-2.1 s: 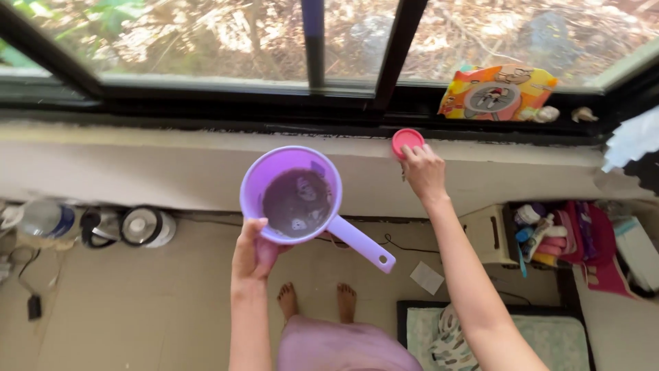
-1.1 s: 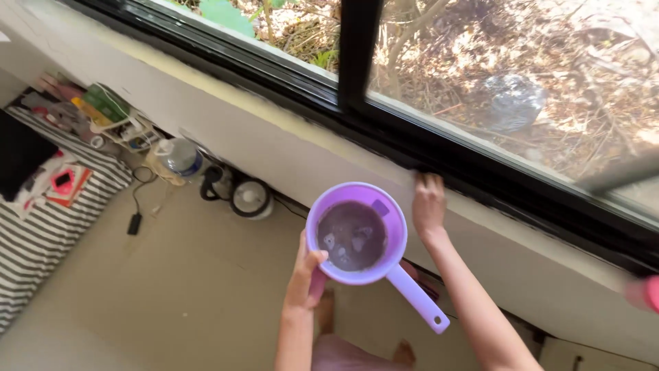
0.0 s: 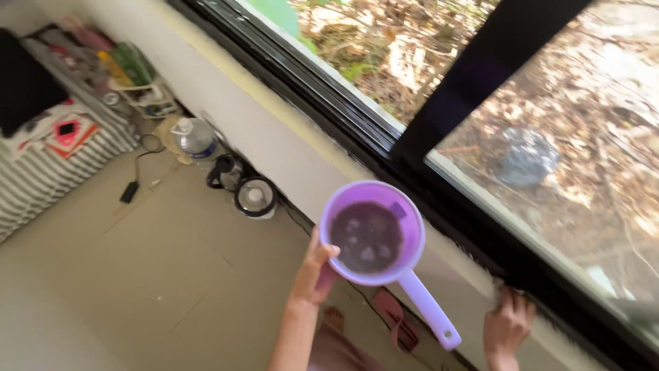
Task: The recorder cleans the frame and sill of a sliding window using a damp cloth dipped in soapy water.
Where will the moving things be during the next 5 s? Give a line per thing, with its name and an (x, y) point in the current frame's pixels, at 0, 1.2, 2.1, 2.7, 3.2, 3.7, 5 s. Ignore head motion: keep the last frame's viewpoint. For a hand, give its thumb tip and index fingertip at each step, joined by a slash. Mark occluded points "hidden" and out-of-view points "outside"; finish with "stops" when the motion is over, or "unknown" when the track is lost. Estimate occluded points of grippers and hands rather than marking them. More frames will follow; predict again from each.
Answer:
purple plastic water dipper: (372, 233) (248, 177) (291, 196) (267, 222) (248, 203) (255, 209) (279, 201)
small gray cleaning cloth: (505, 288) (261, 60) (468, 258) (406, 229) (355, 179) (433, 239) (425, 247)
left hand: (334, 248)/(334, 217) (212, 196)/(218, 182) (255, 206)/(269, 195) (229, 231)/(245, 216) (208, 200)/(229, 191) (215, 198)/(241, 191) (242, 196)/(268, 187)
right hand: (504, 299)/(502, 282) (261, 82)/(261, 75) (461, 262)/(460, 255) (397, 233)/(406, 227) (357, 195)/(361, 186) (429, 239)/(424, 237) (420, 246)/(417, 247)

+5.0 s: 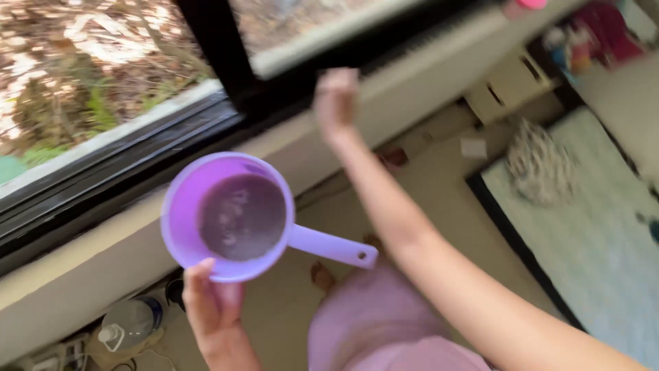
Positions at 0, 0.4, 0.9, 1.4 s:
purple plastic water dipper: (229, 216) (235, 124) (267, 80) (254, 94)
small gray cleaning cloth: (329, 75) (271, 59) (328, 12) (366, 21)
left hand: (209, 258)/(207, 225) (226, 173)/(215, 138) (260, 128)/(252, 100) (243, 139)/(232, 109)
right hand: (327, 80)/(327, 84) (277, 67)/(279, 68) (325, 19)/(322, 17) (364, 26)/(358, 30)

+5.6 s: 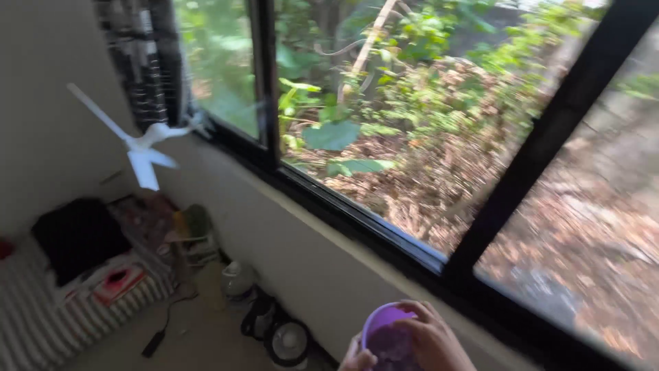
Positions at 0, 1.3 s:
purple plastic water dipper: (389, 336) (315, 263)
black-framed sliding window pane: (227, 67) (316, 80)
left hand: (373, 360)/(386, 325) (290, 279)/(283, 260)
right hand: (409, 337)/(397, 327) (341, 112)/(371, 85)

